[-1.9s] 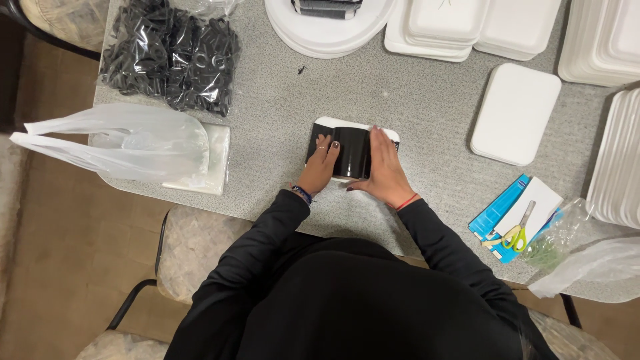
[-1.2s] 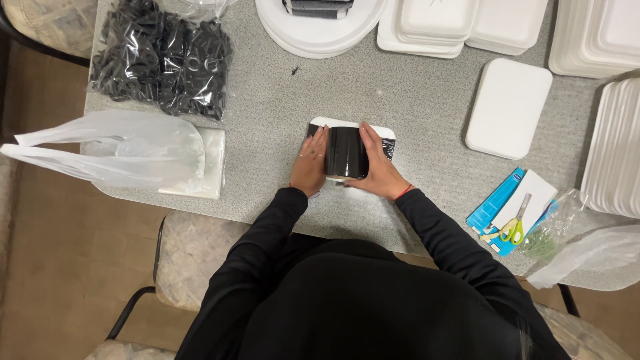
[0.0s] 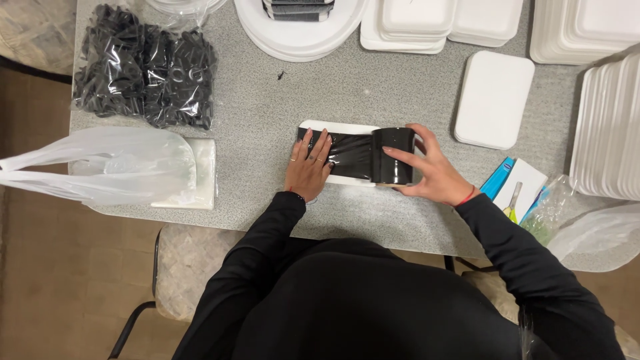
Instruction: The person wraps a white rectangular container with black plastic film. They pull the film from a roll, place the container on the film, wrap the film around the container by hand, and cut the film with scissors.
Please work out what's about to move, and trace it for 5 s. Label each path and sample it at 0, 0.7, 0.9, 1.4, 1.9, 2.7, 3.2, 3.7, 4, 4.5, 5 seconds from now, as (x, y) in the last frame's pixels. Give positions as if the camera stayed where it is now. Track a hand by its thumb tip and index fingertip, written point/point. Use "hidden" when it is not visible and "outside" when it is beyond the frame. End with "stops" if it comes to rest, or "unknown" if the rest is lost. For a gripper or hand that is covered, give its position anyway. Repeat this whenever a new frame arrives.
white rectangular foam container wrapped in black film: (339, 154) (339, 154) (343, 150) (340, 155) (346, 154) (375, 188) (392, 180) (385, 170) (393, 152) (405, 106) (408, 61)
roll of black plastic film: (392, 156) (440, 157) (444, 158) (457, 159) (481, 145) (527, 105) (473, 132) hidden hidden hidden (391, 190)
left hand: (331, 165)/(328, 137) (339, 149)/(339, 133) (340, 148)/(348, 120) (333, 152)/(350, 113) (337, 161)/(344, 128) (351, 202)/(365, 158) (355, 175)/(373, 131) (345, 147)/(356, 116) (346, 125)/(365, 98) (350, 94)/(362, 79) (345, 48)/(354, 20)
right hand: (394, 190)/(386, 153) (434, 188)/(428, 154) (444, 188)/(432, 154) (459, 190)/(439, 155) (491, 171)/(458, 141) (550, 116)/(485, 119) (477, 170)/(443, 134) (441, 202)/(420, 175) (431, 180)/(411, 134) (436, 159)/(415, 119) (415, 161)/(406, 138)

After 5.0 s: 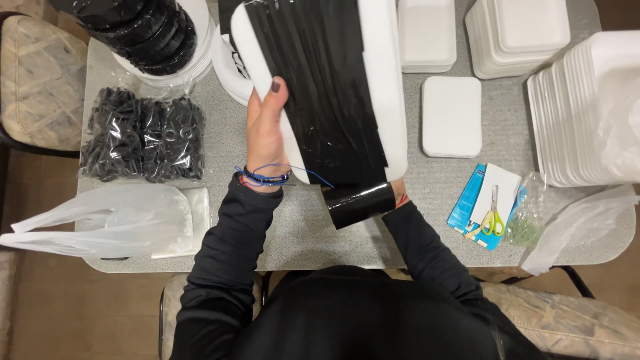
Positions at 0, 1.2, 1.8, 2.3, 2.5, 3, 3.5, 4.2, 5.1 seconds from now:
white rectangular foam container wrapped in black film: (322, 85) (318, 76) (329, 90) (342, 149) (338, 177) (329, 205) (336, 207) (335, 182) (322, 106)
roll of black plastic film: (360, 204) (368, 213) (365, 215) (368, 209) (363, 217) (374, 220) (385, 210) (388, 181) (356, 219)
left hand: (274, 83)/(283, 65) (296, 84)/(285, 68) (312, 102)/(297, 84) (336, 168)/(321, 136) (314, 187)/(308, 171) (271, 199)/(300, 197) (313, 195)/(324, 176) (317, 165)/(318, 120) (303, 105)/(284, 67)
right hand: (376, 175)/(364, 156) (378, 193)/(370, 162) (375, 196)/(367, 163) (381, 198)/(373, 167) (378, 201)/(371, 177) (385, 214)/(374, 183) (384, 200)/(374, 169) (381, 165)/(376, 143) (362, 196)/(353, 183)

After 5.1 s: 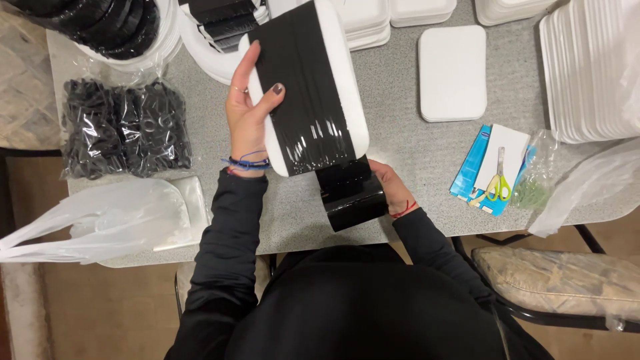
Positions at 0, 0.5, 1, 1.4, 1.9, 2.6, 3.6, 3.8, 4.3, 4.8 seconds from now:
white rectangular foam container wrapped in black film: (305, 90) (313, 92) (315, 118) (314, 132) (315, 138) (314, 158) (310, 169) stops
roll of black plastic film: (355, 203) (355, 204) (359, 201) (361, 197) (353, 201) (394, 176) (393, 152) (384, 149) (393, 144) (431, 144)
left hand: (284, 90)/(258, 47) (295, 87)/(267, 52) (300, 112)/(270, 93) (302, 126)/(265, 112) (306, 132)/(302, 112) (350, 175)/(354, 146) (348, 171)/(342, 140) (350, 164)/(350, 136) (374, 153)/(406, 148) (383, 156)/(414, 152)
right hand: (360, 178)/(350, 164) (361, 189)/(353, 156) (366, 190)/(354, 166) (369, 180)/(360, 174) (362, 192)/(356, 186) (387, 153)/(377, 155) (400, 133)/(390, 139) (390, 126)/(387, 132) (389, 117)/(385, 114) (491, 125)/(501, 130)

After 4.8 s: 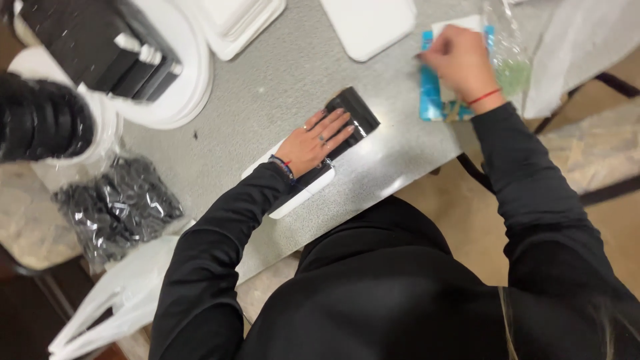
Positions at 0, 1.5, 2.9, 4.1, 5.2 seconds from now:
scissors with yellow-green handles: hidden (395, 172) (385, 158) (374, 160) (372, 155)
left hand: (328, 143)/(352, 124) (323, 158)/(373, 110) (343, 131)/(381, 112) (322, 160)/(378, 107) (321, 158)/(378, 106)
right hand: (422, 53)/(435, 51) (400, 190)/(412, 186) (381, 175)/(398, 172) (366, 163)/(388, 177) (368, 159)/(366, 166)

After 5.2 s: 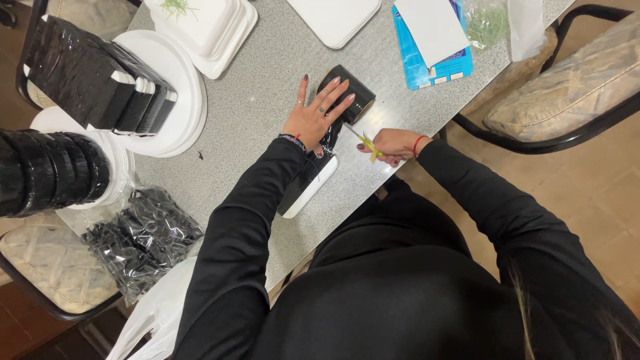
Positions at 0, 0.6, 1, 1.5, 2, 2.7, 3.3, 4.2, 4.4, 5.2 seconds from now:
scissors with yellow-green handles: (368, 144) (379, 143) (365, 140) (366, 144) (366, 143) (358, 135) (356, 131) (352, 126) (354, 125) (349, 127)
right hand: (363, 148)/(364, 156) (377, 160)/(397, 155) (363, 158)/(385, 153) (352, 149)/(380, 158) (355, 147)/(373, 154) (345, 140)/(366, 148) (343, 133)/(366, 136) (340, 127)/(362, 131) (342, 127)/(362, 132) (339, 131)/(361, 135)

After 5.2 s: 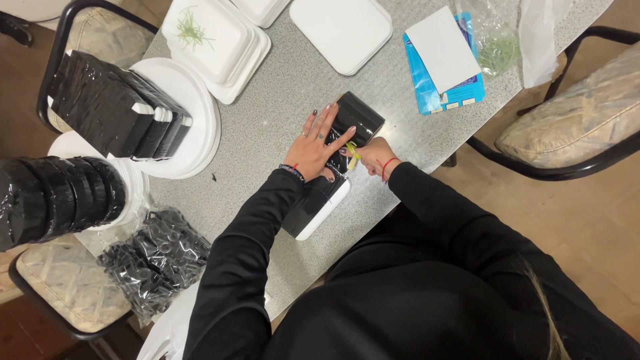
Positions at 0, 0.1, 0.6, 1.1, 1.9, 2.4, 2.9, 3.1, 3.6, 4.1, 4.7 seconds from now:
white rectangular foam container wrapped in black film: (311, 201) (311, 201) (311, 201) (311, 201) (311, 201) (311, 201) (311, 201) (311, 201) (311, 218) (316, 230) (317, 222)
roll of black plastic film: (357, 118) (357, 118) (357, 118) (357, 118) (340, 128) (336, 126) (331, 123) (321, 132) (321, 132) (323, 125) (328, 122)
scissors with yellow-green handles: (351, 150) (350, 149) (358, 164) (400, 119) (358, 133) (358, 133) (358, 133) (358, 133) (358, 133) (358, 133) hidden
left hand: (328, 182)/(356, 129) (329, 181)/(356, 128) (328, 182)/(354, 128) (329, 187)/(353, 129) (329, 176)/(351, 133) (332, 186)/(304, 137) (334, 184)/(305, 154) (336, 183)/(305, 156) (331, 194)/(299, 161) (325, 201)/(291, 182) (310, 196)/(284, 179)
right hand: (341, 151)/(362, 155) (341, 150)/(362, 154) (355, 168)/(378, 177) (408, 124)/(423, 125) (372, 138)/(339, 127) (378, 127)/(348, 110) (390, 127)/(358, 107) (396, 127)/(372, 112) (356, 181)/(346, 175) (361, 145)/(352, 139) (364, 133)/(359, 125)

